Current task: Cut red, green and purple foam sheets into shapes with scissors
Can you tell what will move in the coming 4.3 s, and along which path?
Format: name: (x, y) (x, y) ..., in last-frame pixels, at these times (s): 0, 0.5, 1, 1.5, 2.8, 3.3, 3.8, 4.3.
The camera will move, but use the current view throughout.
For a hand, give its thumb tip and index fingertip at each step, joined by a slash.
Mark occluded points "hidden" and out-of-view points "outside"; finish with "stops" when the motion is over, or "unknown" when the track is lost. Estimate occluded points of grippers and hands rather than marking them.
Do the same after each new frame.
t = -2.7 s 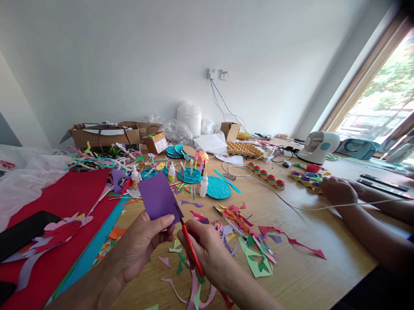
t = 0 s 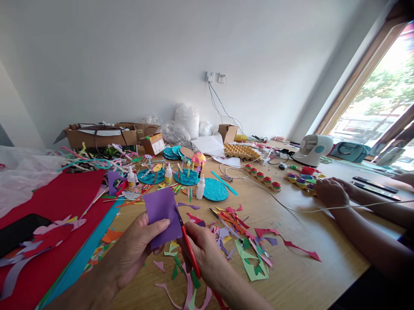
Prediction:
purple foam sheet: (163, 217) (163, 218) (166, 221) (166, 223) (167, 229) (169, 230) (172, 234) (171, 238)
left hand: (171, 219)/(167, 224) (172, 220)/(166, 225) (176, 222)/(175, 223) (174, 218)/(176, 219) (176, 223)/(179, 220) (177, 225)/(179, 223) (182, 227)/(184, 224) (181, 232)/(182, 226)

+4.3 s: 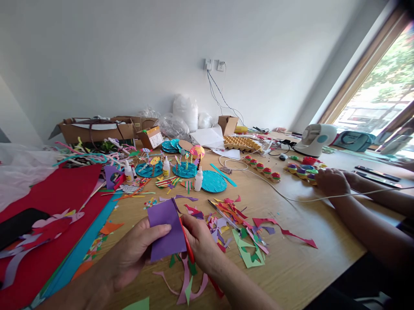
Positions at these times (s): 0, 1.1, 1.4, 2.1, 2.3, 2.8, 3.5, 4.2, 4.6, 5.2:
purple foam sheet: (166, 229) (138, 215) (144, 201) (126, 183) (130, 185) (133, 188) (135, 190) (138, 195) (142, 198) (140, 202)
red-handled scissors: (184, 232) (168, 211) (173, 201) (164, 226) stops
left hand: (175, 223)/(178, 218) (148, 206)/(146, 211) (157, 212)/(151, 220) (144, 193)/(141, 195) (148, 196)/(146, 200) (151, 199)/(149, 200) (152, 201)/(143, 211) (153, 205)/(146, 213) (155, 207)/(150, 216) (151, 199)/(150, 201)
right hand: (175, 223)/(178, 238) (148, 228)/(162, 215) (153, 215)/(166, 205) (158, 227)/(163, 236) stops

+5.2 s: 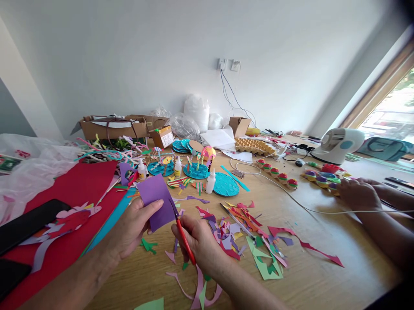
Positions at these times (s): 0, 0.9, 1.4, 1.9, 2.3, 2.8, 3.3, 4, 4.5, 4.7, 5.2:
purple foam sheet: (157, 201) (159, 206) (160, 211) (160, 212) (162, 216) (164, 222) (165, 224) (168, 229) (162, 236) (144, 233) (152, 236)
red-handled scissors: (181, 229) (182, 229) (181, 232) (181, 230) (182, 232) (182, 231) (183, 232) (185, 231) (179, 235) (176, 236) (178, 242)
left hand: (168, 200)/(166, 201) (170, 205)/(166, 208) (170, 204)/(171, 204) (172, 205)/(169, 206) (174, 209)/(172, 209) (171, 203)/(169, 204) (172, 207)/(172, 206) (177, 212)/(177, 213) (168, 219)/(166, 220) (149, 217)/(149, 215) (155, 216)/(160, 217)
right hand: (172, 225)/(181, 239) (174, 224)/(181, 239) (173, 226)/(178, 241) (172, 227)/(179, 241) (173, 224)/(179, 239) (173, 225)/(176, 240) (173, 224)/(177, 240) (174, 222)/(180, 237) (166, 229)/(176, 242) (162, 231)/(171, 247) (173, 227)/(170, 251)

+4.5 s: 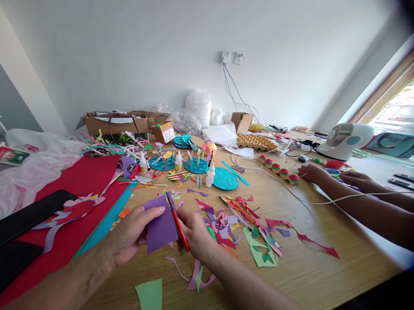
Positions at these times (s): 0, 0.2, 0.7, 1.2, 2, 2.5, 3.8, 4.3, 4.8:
purple foam sheet: (161, 223) (144, 220) (152, 222) (143, 205) (155, 207) (157, 215) (164, 195) (172, 194) (148, 174)
red-handled scissors: (177, 222) (175, 224) (176, 229) (191, 209) (192, 216) (190, 215) (189, 203) (194, 200) (186, 212)
left hand: (166, 207)/(165, 209) (149, 205)/(149, 204) (154, 205)/(159, 206) (147, 193)/(151, 192) (160, 194)/(165, 194) (163, 198)/(171, 199) (170, 181)/(167, 182) (181, 203)/(177, 208) (164, 184)/(161, 187)
right hand: (164, 216)/(174, 229) (161, 218)/(170, 234) (172, 214)/(168, 236) (190, 195)/(186, 215) (193, 204)/(186, 227) (190, 205)/(184, 227) (174, 214)/(181, 205) (177, 207)/(186, 201) (175, 208)/(181, 218)

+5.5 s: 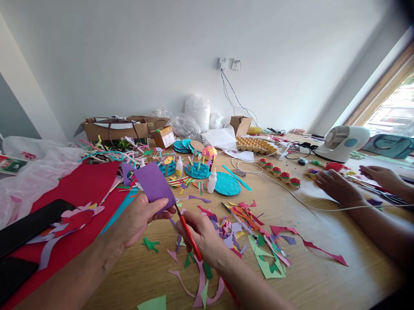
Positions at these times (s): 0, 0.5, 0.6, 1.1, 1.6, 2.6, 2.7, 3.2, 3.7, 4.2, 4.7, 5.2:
purple foam sheet: (155, 186) (156, 187) (156, 187) (155, 189) (159, 192) (162, 197) (162, 197) (165, 201) (166, 204) (167, 209) (167, 209) (169, 212)
left hand: (172, 199)/(174, 200) (174, 200)/(174, 200) (174, 200)/(174, 200) (172, 199)/(164, 213) (175, 204)/(167, 216) (172, 201)/(169, 203) (172, 201)/(167, 205) (176, 206)/(170, 214) (170, 197)/(168, 202) (176, 201)/(174, 203) (174, 202)/(171, 210) (176, 205)/(172, 213)

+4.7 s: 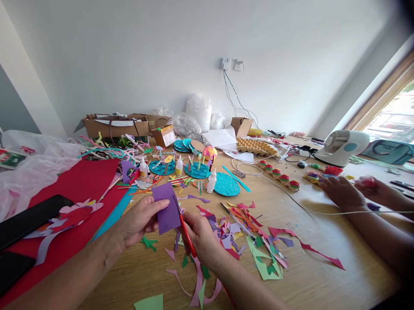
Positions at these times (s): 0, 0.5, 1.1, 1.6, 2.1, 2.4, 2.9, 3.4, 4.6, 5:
purple foam sheet: (166, 208) (168, 210) (169, 215) (171, 219) (175, 223) (164, 229) (173, 205) (161, 186) stops
red-handled scissors: (184, 225) (185, 225) (185, 225) (186, 225) (188, 227) (180, 231) (195, 210) (190, 218) (184, 227) (184, 226)
left hand: (174, 201)/(170, 209) (176, 204)/(172, 211) (176, 201)/(173, 206) (176, 203)/(174, 210) (177, 207)/(173, 217) (167, 212)/(159, 221) (177, 196)/(171, 210) (171, 198)/(167, 205) (171, 197)/(174, 201) (172, 198)/(174, 201)
right hand: (178, 220)/(181, 233) (179, 219)/(179, 232) (178, 219)/(178, 233) (179, 218)/(178, 233) (177, 218)/(177, 231) (169, 223)/(173, 239) (181, 218)/(188, 210) (179, 215)/(183, 220) (177, 222)/(183, 233) (178, 220)/(183, 233)

